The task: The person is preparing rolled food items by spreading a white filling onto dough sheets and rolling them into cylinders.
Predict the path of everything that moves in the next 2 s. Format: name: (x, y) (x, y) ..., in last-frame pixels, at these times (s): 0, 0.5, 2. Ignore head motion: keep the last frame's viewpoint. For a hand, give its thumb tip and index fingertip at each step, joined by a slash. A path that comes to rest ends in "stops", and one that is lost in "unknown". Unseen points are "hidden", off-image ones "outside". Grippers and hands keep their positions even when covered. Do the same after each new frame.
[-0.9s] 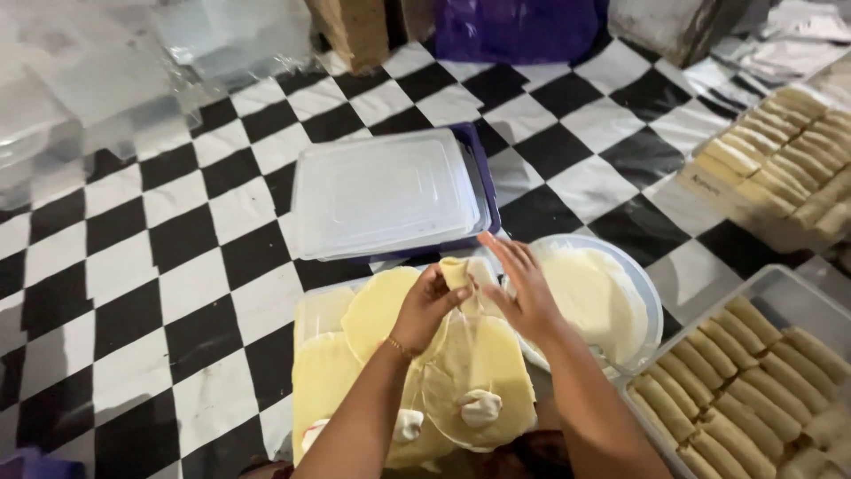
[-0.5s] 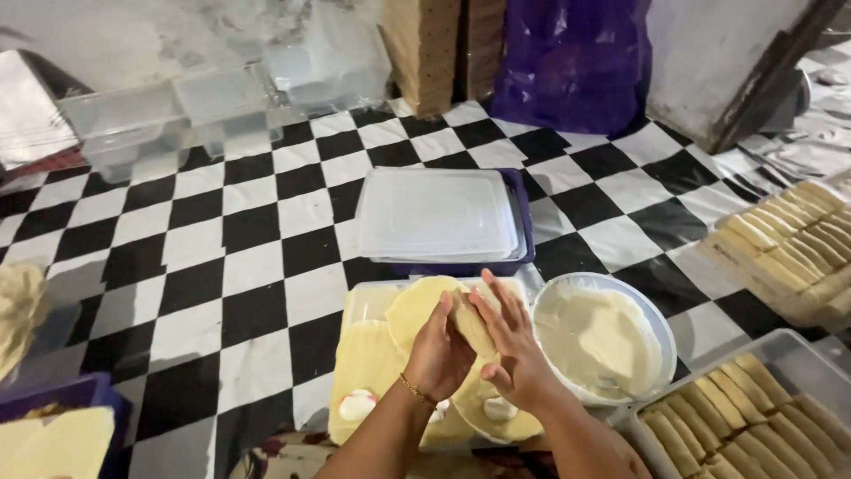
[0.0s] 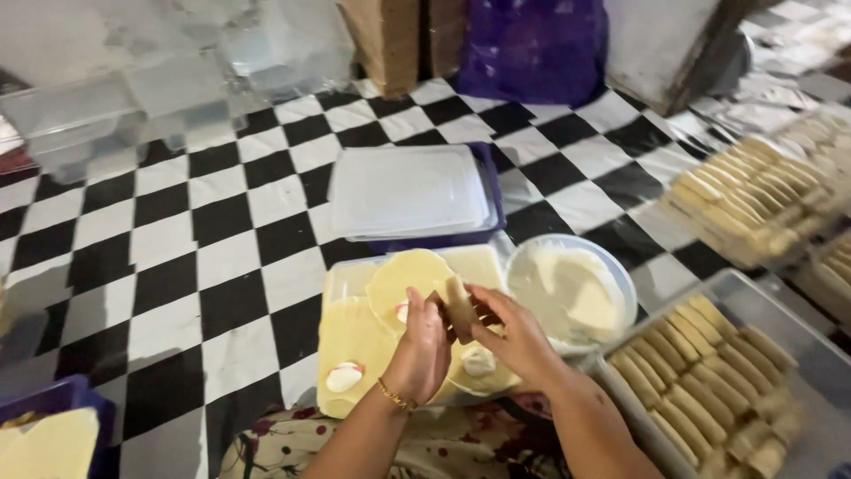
rolled filled dough cylinder: (459, 309) (560, 330) hidden
left hand: (411, 287)/(464, 295) (451, 344)/(469, 331) (409, 338)/(404, 337)
right hand: (475, 334)/(469, 283) (575, 346)/(566, 320) (443, 330)/(444, 325)

